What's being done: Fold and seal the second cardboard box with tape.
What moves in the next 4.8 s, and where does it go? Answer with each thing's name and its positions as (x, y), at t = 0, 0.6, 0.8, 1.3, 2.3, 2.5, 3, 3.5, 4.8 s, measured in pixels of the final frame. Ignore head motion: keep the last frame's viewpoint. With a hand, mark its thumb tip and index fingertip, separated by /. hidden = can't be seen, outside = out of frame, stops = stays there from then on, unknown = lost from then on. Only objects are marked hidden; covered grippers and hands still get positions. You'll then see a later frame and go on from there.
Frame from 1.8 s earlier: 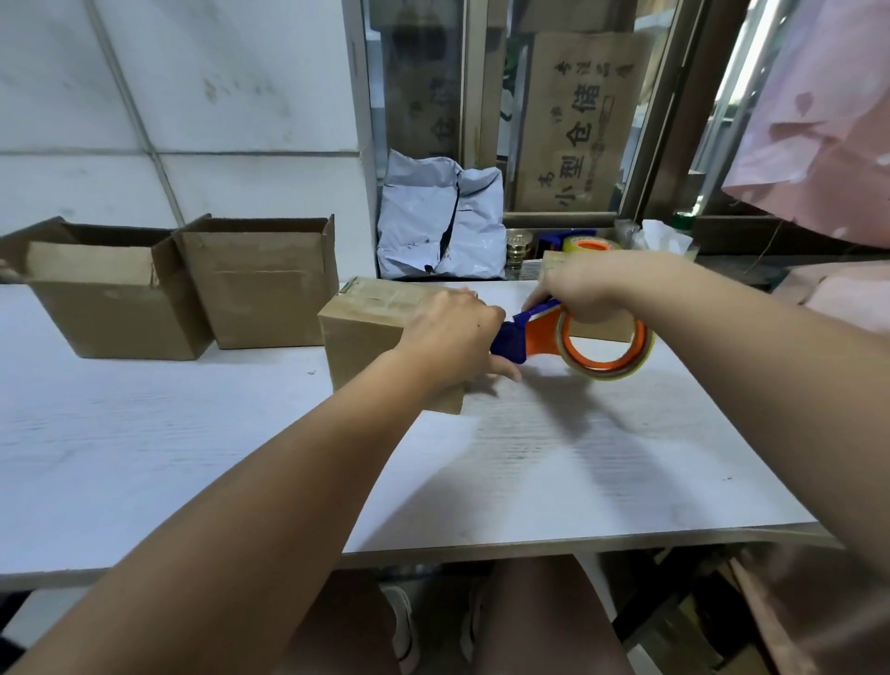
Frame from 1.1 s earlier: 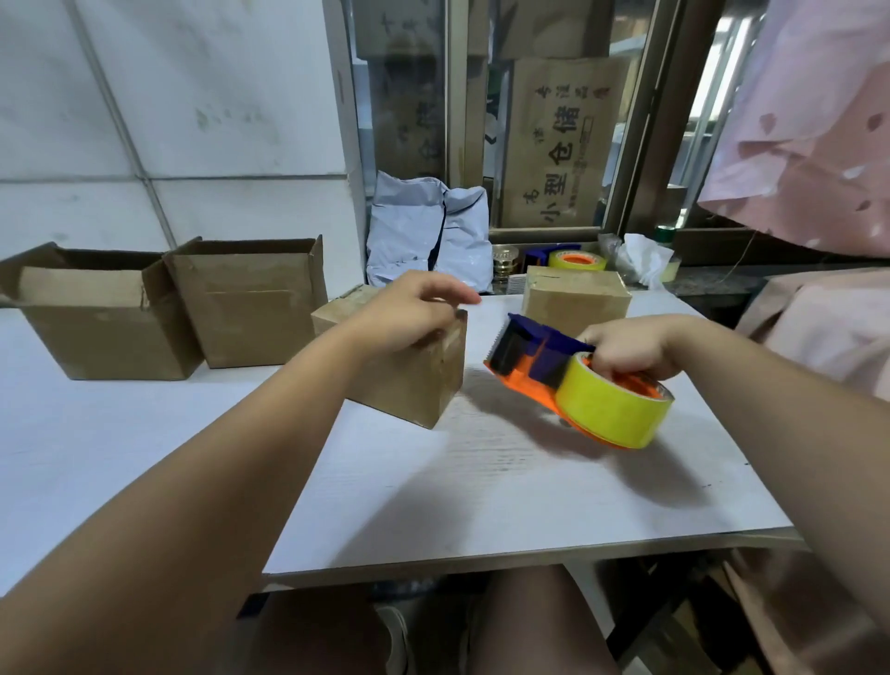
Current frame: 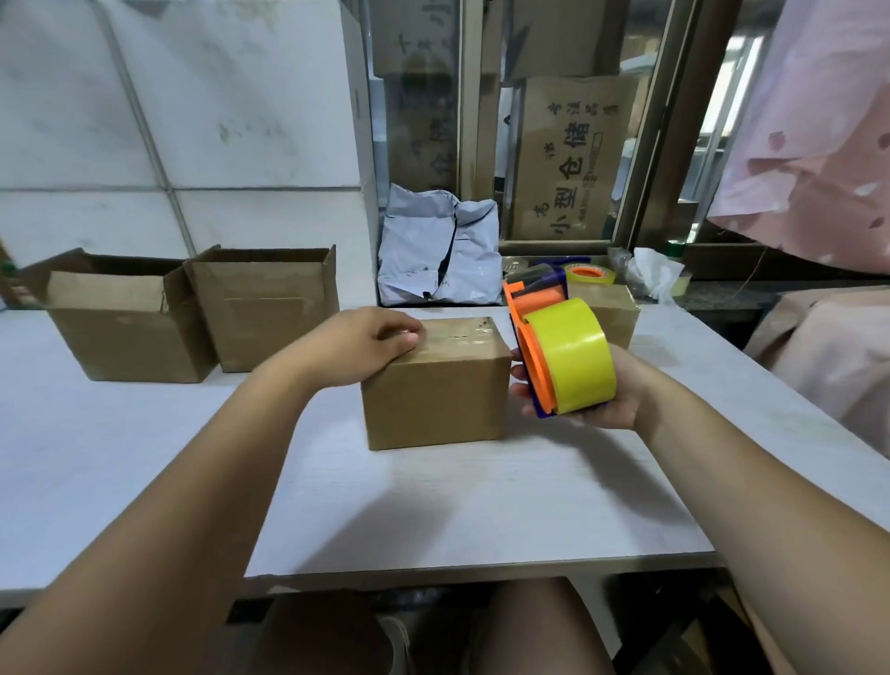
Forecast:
small taped cardboard box: (437, 381) (438, 361) (442, 359) (449, 365) stops
orange and blue tape dispenser with yellow tape roll: (559, 344) (534, 320) (533, 306) (519, 282) (512, 285) (506, 283) (565, 237) (532, 294) (541, 333)
left hand: (417, 331)/(424, 328) (435, 325)/(409, 332) (446, 285)/(442, 293) (448, 279)/(455, 276) (426, 303)/(440, 306) (423, 285)/(434, 288) (425, 291)/(431, 289) (400, 327)/(404, 315) (409, 363)/(409, 365)
right hand: (539, 348)/(515, 364) (544, 364)/(524, 334) (549, 325)/(533, 275) (542, 303)/(544, 227) (533, 287)/(528, 236) (513, 299)/(525, 234) (592, 269)/(585, 206) (560, 298)/(542, 247) (563, 339)/(541, 296)

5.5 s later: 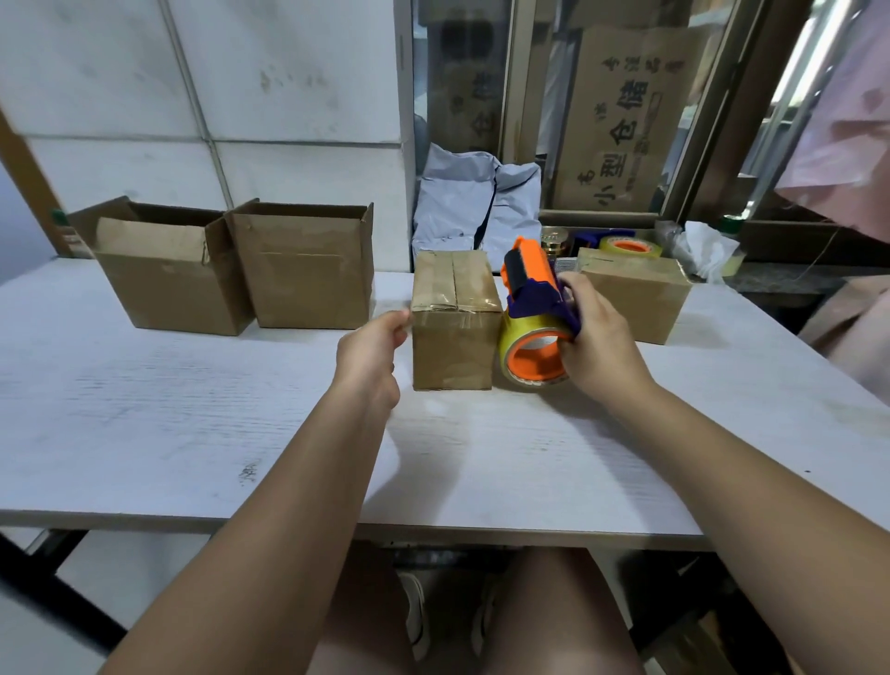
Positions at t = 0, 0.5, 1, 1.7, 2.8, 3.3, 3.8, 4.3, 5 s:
small taped cardboard box: (455, 320) (455, 320) (455, 320) (434, 313) (430, 304) (434, 303) (438, 302) (435, 295) (441, 292)
orange and blue tape dispenser with yellow tape roll: (537, 313) (536, 298) (524, 310) (510, 313) (531, 276) (549, 293) (555, 318) (552, 306) (554, 316)
left hand: (410, 314)/(413, 314) (391, 312)/(393, 315) (406, 319)/(410, 325) (406, 365)/(384, 322) (438, 350)/(423, 313) (437, 341)/(424, 306) (445, 320)/(430, 286) (486, 344)/(478, 253) (498, 344)/(477, 314)
right hand: (572, 340)/(548, 280) (568, 306)/(547, 257) (555, 319)/(532, 268) (544, 329)/(523, 276) (556, 309)/(547, 260) (571, 322)/(562, 280) (592, 328)/(576, 283) (567, 285)/(530, 252) (564, 279)/(535, 279)

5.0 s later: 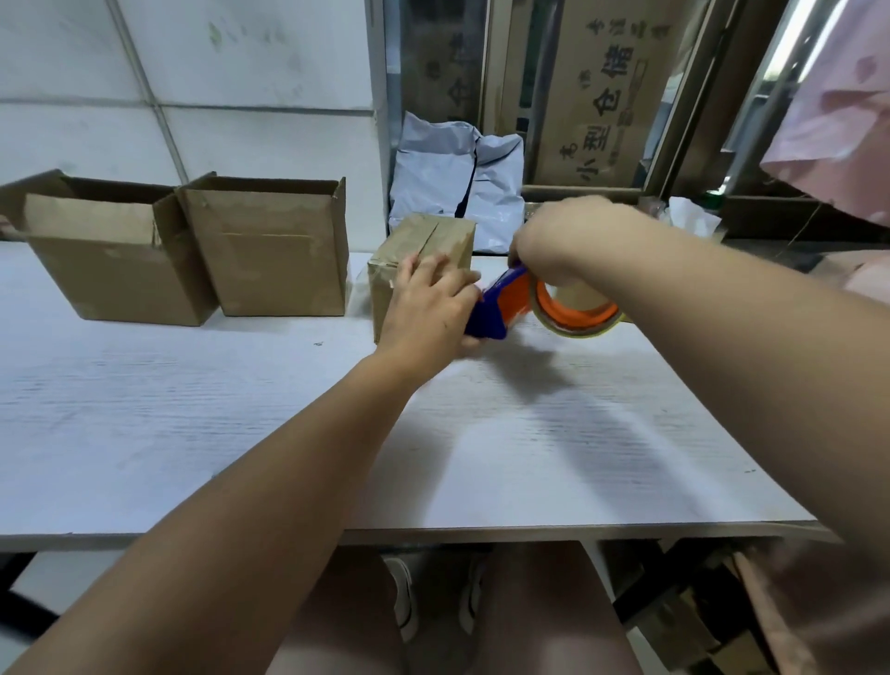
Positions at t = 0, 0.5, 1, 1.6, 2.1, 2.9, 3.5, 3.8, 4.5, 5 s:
orange and blue tape dispenser with yellow tape roll: (542, 299) (549, 348) (552, 353) (564, 348) (576, 356) (575, 340) (582, 327) (585, 314) (610, 329) (587, 352)
left hand: (484, 330)/(462, 299) (487, 354)/(457, 309) (480, 324)/(465, 302) (480, 258)/(474, 263) (593, 375)/(536, 323) (483, 321)/(491, 329) (480, 303)/(504, 311) (459, 270)/(478, 276) (464, 242)/(480, 247) (503, 270)/(505, 238)
right hand: (554, 260)/(522, 259) (585, 342)/(564, 340) (589, 369)/(559, 371) (602, 363)/(571, 362) (602, 363)/(568, 360) (602, 356)/(579, 347) (603, 353)/(586, 335) (610, 349)/(578, 326) (631, 361)/(607, 339) (614, 314)/(546, 315)

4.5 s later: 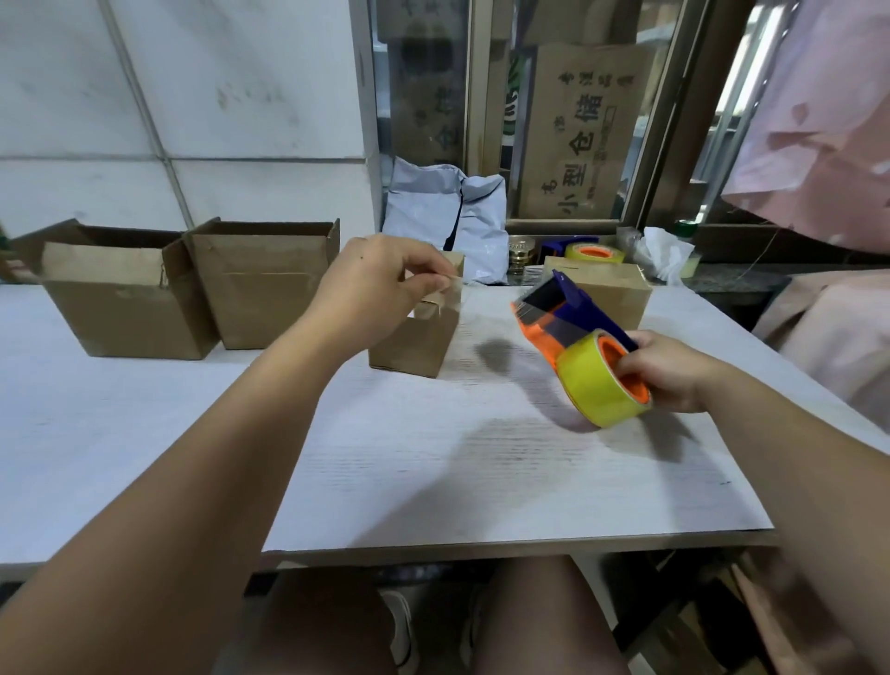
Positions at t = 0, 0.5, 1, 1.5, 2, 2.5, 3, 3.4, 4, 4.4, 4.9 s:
small taped cardboard box: (416, 317) (416, 317) (416, 317) (416, 317) (416, 317) (416, 317) (416, 317) (393, 308) (371, 308) (376, 305) (378, 306)
orange and blue tape dispenser with yellow tape roll: (584, 351) (559, 372) (499, 389) (440, 455) (474, 366) (546, 373) (529, 364) (523, 355) stops
left hand: (444, 276)/(459, 280) (479, 300)/(480, 271) (482, 372)/(506, 305) (407, 426)/(440, 406) (496, 318)/(496, 294) (355, 271)/(375, 250) (340, 304)/(356, 284) (349, 327)/(368, 289) (362, 307)/(362, 281) (366, 318)/(372, 287) (370, 329)/(372, 293)
right hand: (609, 381)/(585, 361) (587, 337)/(524, 340) (531, 325)/(481, 304) (448, 393)/(421, 383) (506, 328)/(494, 311) (561, 373)/(563, 342) (528, 367)/(549, 361) (515, 318)/(518, 263) (453, 306)/(427, 285) (463, 309)/(440, 293) (446, 319)/(436, 291)

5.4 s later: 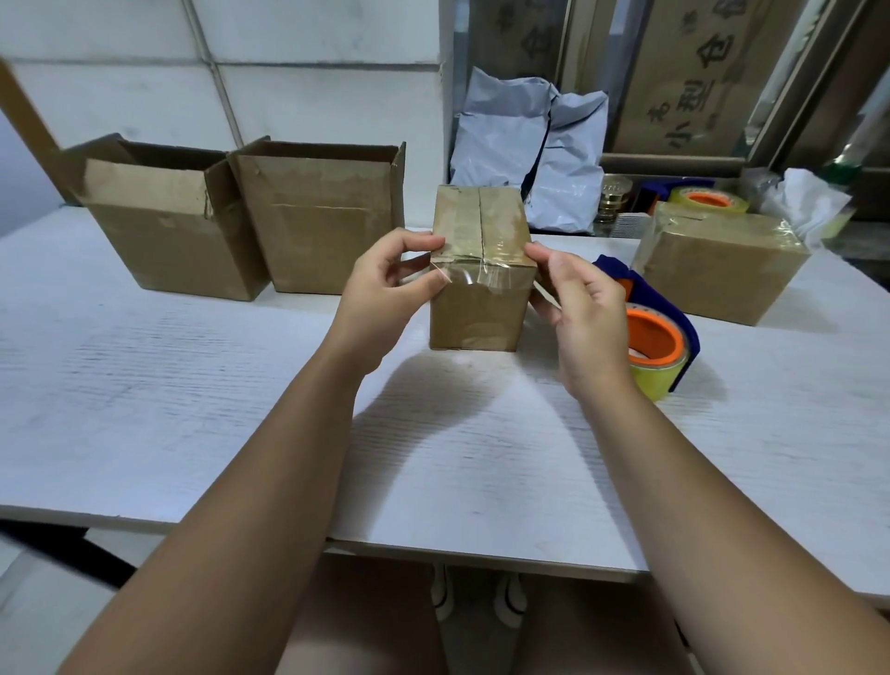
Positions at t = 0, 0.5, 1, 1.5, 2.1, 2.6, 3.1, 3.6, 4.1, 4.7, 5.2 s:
small taped cardboard box: (480, 269) (477, 269) (482, 271) (480, 274) (480, 272) (481, 270) (479, 275) (479, 282) (473, 291) (478, 290) (505, 280)
left hand: (446, 274)/(447, 246) (444, 272)/(444, 247) (452, 270)/(454, 245) (481, 263)/(445, 250) (464, 257)/(469, 241) (443, 252)/(467, 237) (431, 236)/(452, 204) (428, 228)/(419, 196) (390, 237)/(403, 230) (472, 275)/(464, 250) (481, 271)/(488, 248)
right hand: (545, 255)/(524, 241) (524, 278)/(525, 241) (526, 281)/(521, 246) (491, 263)/(526, 250) (520, 263)/(518, 253) (533, 263)/(525, 248) (529, 262)/(523, 252) (440, 322)/(493, 278) (522, 304)/(507, 265) (523, 275)/(514, 247) (651, 311)/(664, 252)

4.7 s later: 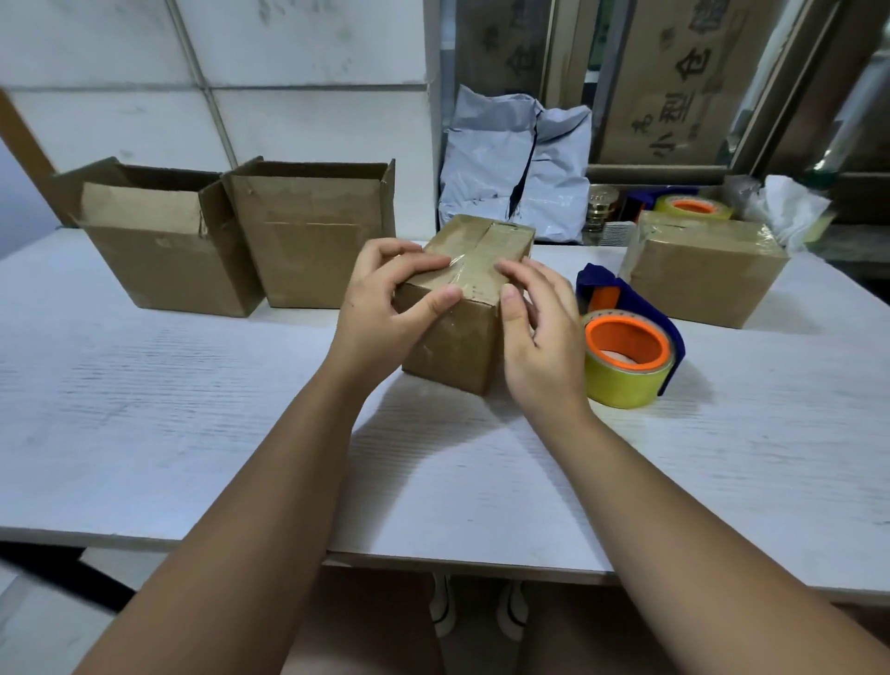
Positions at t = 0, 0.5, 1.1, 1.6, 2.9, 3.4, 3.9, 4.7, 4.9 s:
small taped cardboard box: (466, 301) (492, 290) stops
orange and blue tape dispenser with yellow tape roll: (627, 341) (627, 341) (648, 293) (690, 261) (651, 231) (655, 246) (628, 271) (612, 292) (610, 293)
left hand: (459, 286)/(452, 262) (469, 282)/(476, 259) (551, 257)/(549, 234) (608, 228)/(603, 207) (412, 249)/(423, 250) (411, 232)/(429, 229) (432, 268)/(438, 275) (436, 271)/(434, 266) (442, 282)/(387, 239)
right hand: (510, 285)/(501, 258) (636, 316)/(647, 259) (653, 320)/(661, 310) (689, 311)/(728, 236) (701, 257)/(684, 170) (694, 273)/(686, 192) (668, 294)/(658, 225) (644, 325)/(622, 269) (643, 323)/(619, 268)

